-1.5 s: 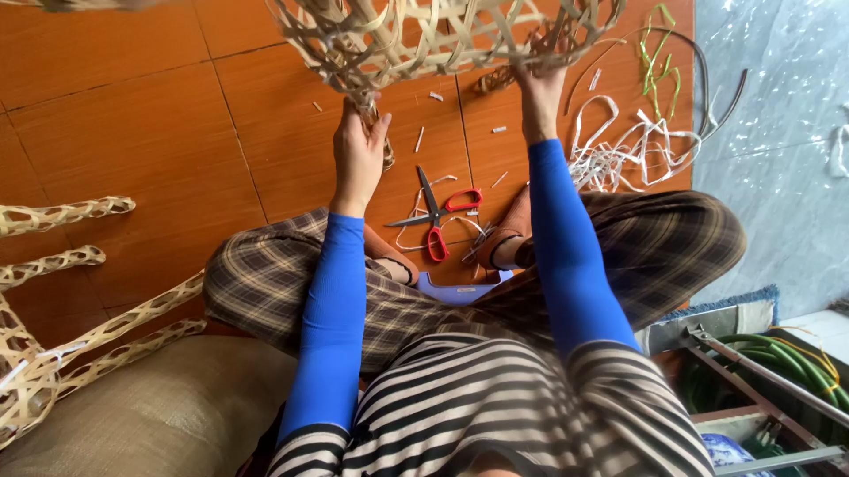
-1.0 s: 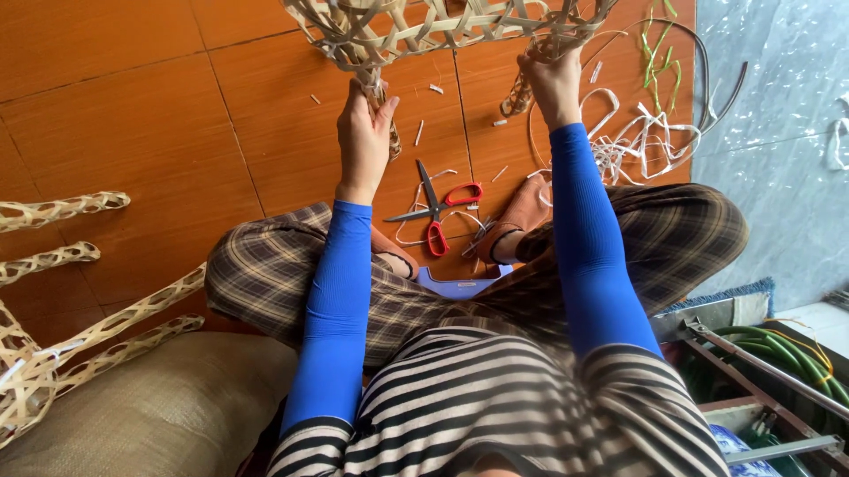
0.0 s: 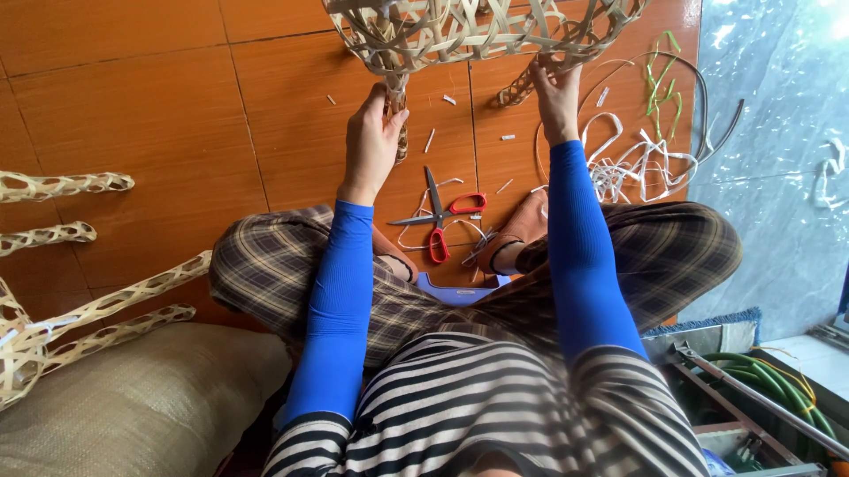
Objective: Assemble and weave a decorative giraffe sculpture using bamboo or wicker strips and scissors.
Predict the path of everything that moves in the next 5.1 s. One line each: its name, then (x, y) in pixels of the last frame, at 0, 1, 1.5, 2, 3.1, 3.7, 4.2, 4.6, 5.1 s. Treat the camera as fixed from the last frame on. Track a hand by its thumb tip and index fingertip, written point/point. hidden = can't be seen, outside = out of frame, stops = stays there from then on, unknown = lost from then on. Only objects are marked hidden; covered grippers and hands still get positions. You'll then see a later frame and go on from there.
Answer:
woven bamboo giraffe: (478, 24) (431, 69) (415, 130) (436, 119) (454, 56) (469, 56) (460, 54) (443, 59) (461, 56)
left hand: (404, 109)/(393, 91) (295, 110)/(292, 107) (305, 71)/(304, 65) (279, 109)/(281, 100) (345, 109)/(361, 78) (341, 87)/(368, 100) (353, 92)/(377, 95) (338, 76)/(352, 82) (372, 115)/(352, 68)
right hand: (534, 62)/(559, 39) (532, 92)/(532, 80) (524, 70)/(526, 59) (525, 79)/(526, 70) (520, 105)/(556, 67) (520, 100)/(538, 81) (521, 75)/(526, 69) (507, 132)/(520, 119) (506, 125)/(518, 112)

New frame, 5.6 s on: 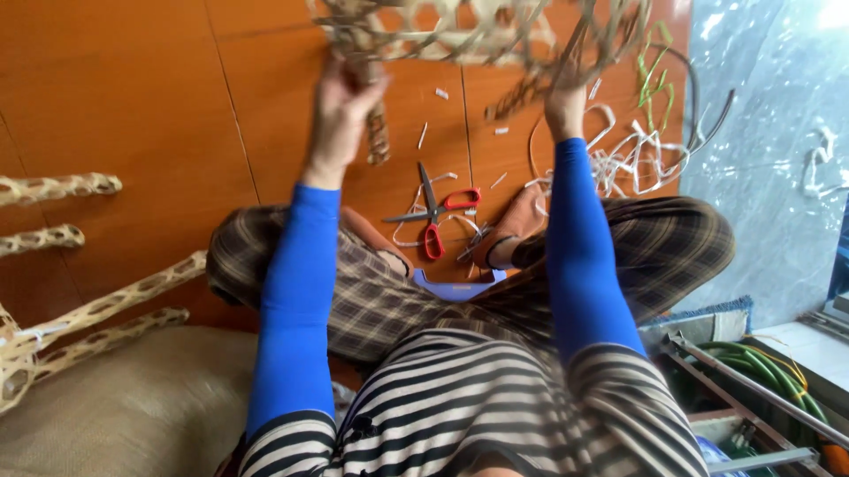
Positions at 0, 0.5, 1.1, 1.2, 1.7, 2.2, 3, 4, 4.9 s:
woven bamboo giraffe: (471, 29) (315, 155) (357, 187) (356, 185) (359, 175) (341, 140) (392, 38) (455, 41) (483, 65)
left hand: (383, 80)/(368, 75) (119, 100)/outside (431, 193)/(441, 190) (439, 198)/(432, 199) (438, 219)/(427, 224) (438, 164)/(453, 152) (393, 111)/(376, 96) (377, 110)/(345, 82) (382, 108)/(356, 85)
right hand: (550, 78)/(559, 51) (572, 144)/(592, 105) (510, 307)/(516, 242) (507, 323)/(511, 252) (497, 342)/(498, 293) (473, 315)/(471, 276) (529, 203)/(517, 152) (493, 84)/(522, 45) (445, 178)/(439, 172)

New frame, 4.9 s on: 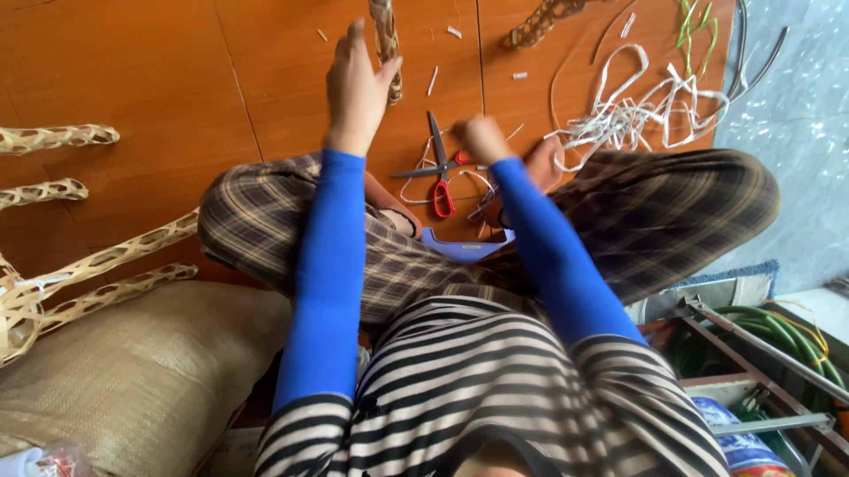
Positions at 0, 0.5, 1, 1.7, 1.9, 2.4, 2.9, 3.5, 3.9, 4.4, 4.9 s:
woven bamboo giraffe: (387, 40) (387, 40) (387, 40) (387, 40) (387, 40) (387, 40) (387, 40) (387, 40) (387, 40) outside outside
white tying strip: (423, 159) (426, 146) (434, 192) (484, 132) (421, 138) (429, 93) (466, 121) (436, 73) (461, 0) (426, 3) outside
left hand: (394, 49)/(366, 21) (417, 130)/(412, 114) (459, 169)/(483, 146) (443, 140)/(443, 148) (446, 142)/(449, 118) (403, 77)/(413, 72) (433, 115)/(434, 124) (420, 59)/(422, 54) outside outside outside
right hand: (457, 136)/(452, 130) (425, 146)/(425, 142) (487, 141)/(492, 132) (655, 72)/(598, 88) (568, 73)/(534, 87) (458, 118)/(462, 113) (528, 55)/(517, 68) (454, 85)/(458, 75) (475, 2)/(479, 24) outside/(427, 6) outside

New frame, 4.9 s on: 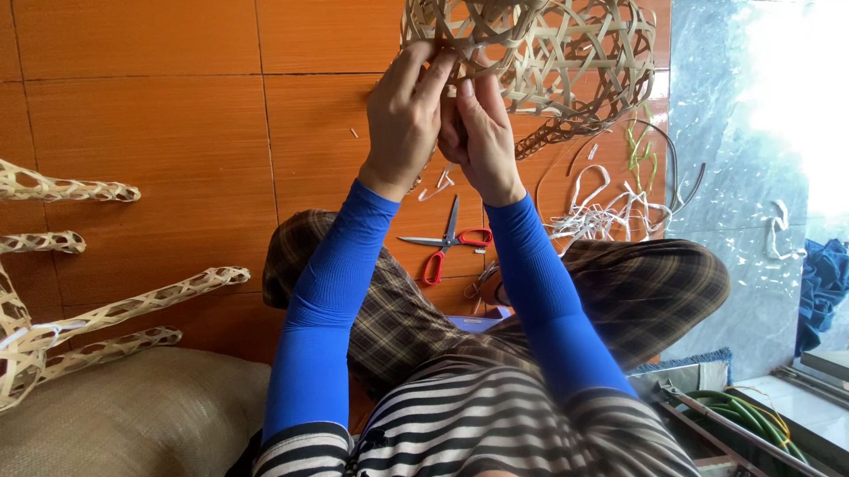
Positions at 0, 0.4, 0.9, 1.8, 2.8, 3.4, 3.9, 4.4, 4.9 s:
woven bamboo giraffe: (531, 53) (536, 60) (540, 68) (525, 58) (517, 62) (513, 56) (504, 50) (499, 70) (510, 77)
white tying strip: (458, 82) (458, 84) (450, 79) (477, 128) (469, 112) (470, 113) (476, 129) (437, 187) (500, 159)
left hand: (440, 72)/(449, 44) (447, 66)/(445, 54) (426, 101)/(425, 93) (482, 121)/(482, 110) (467, 128)/(471, 115) (465, 130)/(455, 128) (456, 154)/(471, 141) (443, 160)/(445, 157) (459, 153)/(468, 143)
right hand: (470, 83)/(459, 43) (470, 84)/(454, 83) (496, 92)/(498, 94) (507, 109)/(500, 100) (478, 119)/(480, 106) (492, 100)/(500, 108) (509, 135)/(511, 138) (504, 144)/(505, 141) (454, 177)/(464, 168)

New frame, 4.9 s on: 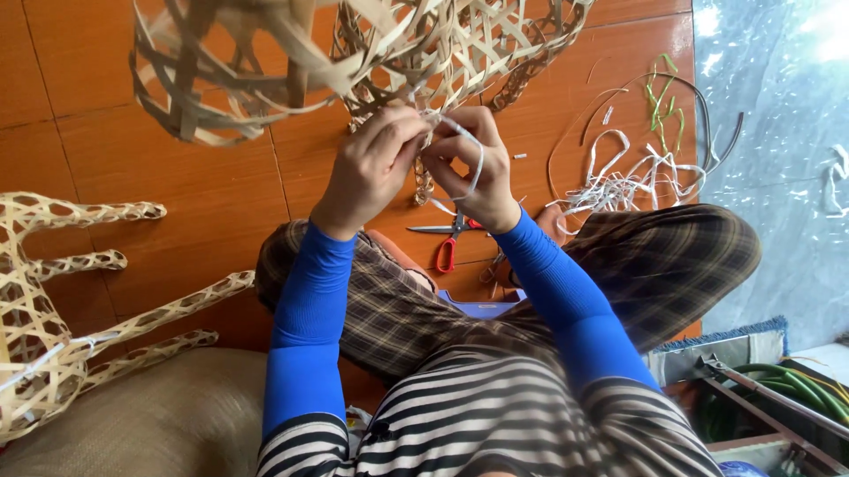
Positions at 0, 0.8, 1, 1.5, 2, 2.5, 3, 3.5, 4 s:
woven bamboo giraffe: (444, 50) (441, 48) (444, 47) (445, 51) (435, 53) (416, 76) (441, 77) stops
red-handled scissors: (455, 229) (455, 229) (455, 229) (455, 229) (455, 229) (455, 229) (459, 219) (482, 204) (495, 187)
white tying strip: (464, 136) (441, 107) (431, 106) (413, 101) (418, 101) (443, 116) (428, 106) (412, 95) (397, 82)
left hand: (421, 135)/(423, 125) (425, 127)/(427, 111) (417, 120)/(410, 102) (403, 115)/(391, 100) (418, 122)/(411, 114) (417, 110)/(410, 111) (403, 96)/(396, 92) (399, 94)/(394, 92) (393, 95)/(393, 101)
right hand: (424, 161)/(430, 151) (432, 124)/(430, 116) (427, 126)/(423, 114) (425, 119)/(421, 106) (448, 91)/(438, 83) (424, 138)/(419, 135) (447, 237)/(451, 195) (479, 216)/(483, 198) (490, 221)/(481, 197)

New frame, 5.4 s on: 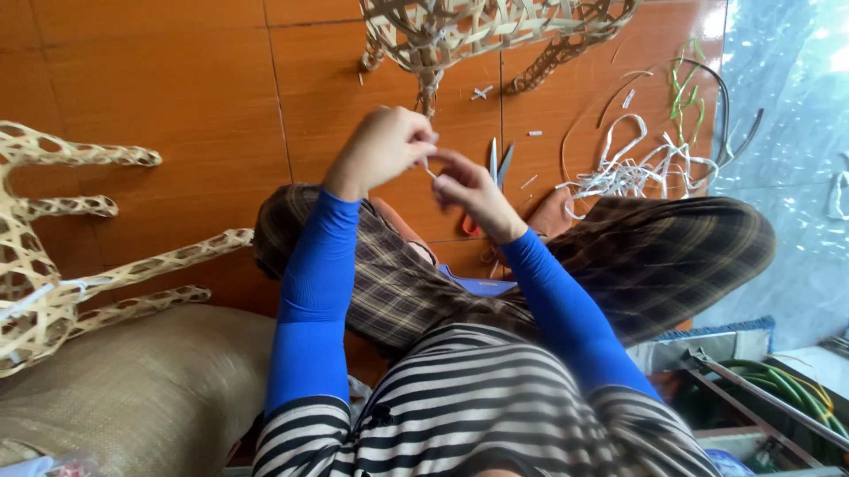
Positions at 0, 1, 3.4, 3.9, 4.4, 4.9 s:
woven bamboo giraffe: (484, 24) (484, 44) (517, 47) (527, 36) outside (425, 7)
left hand: (430, 149)/(426, 149) (428, 90)/(417, 67) (435, 68)/outside (460, 70)/outside (470, 77)/(441, 17) (440, 35)/(431, 15)
right hand: (440, 176)/(431, 166) (493, 107)/(499, 70) unknown

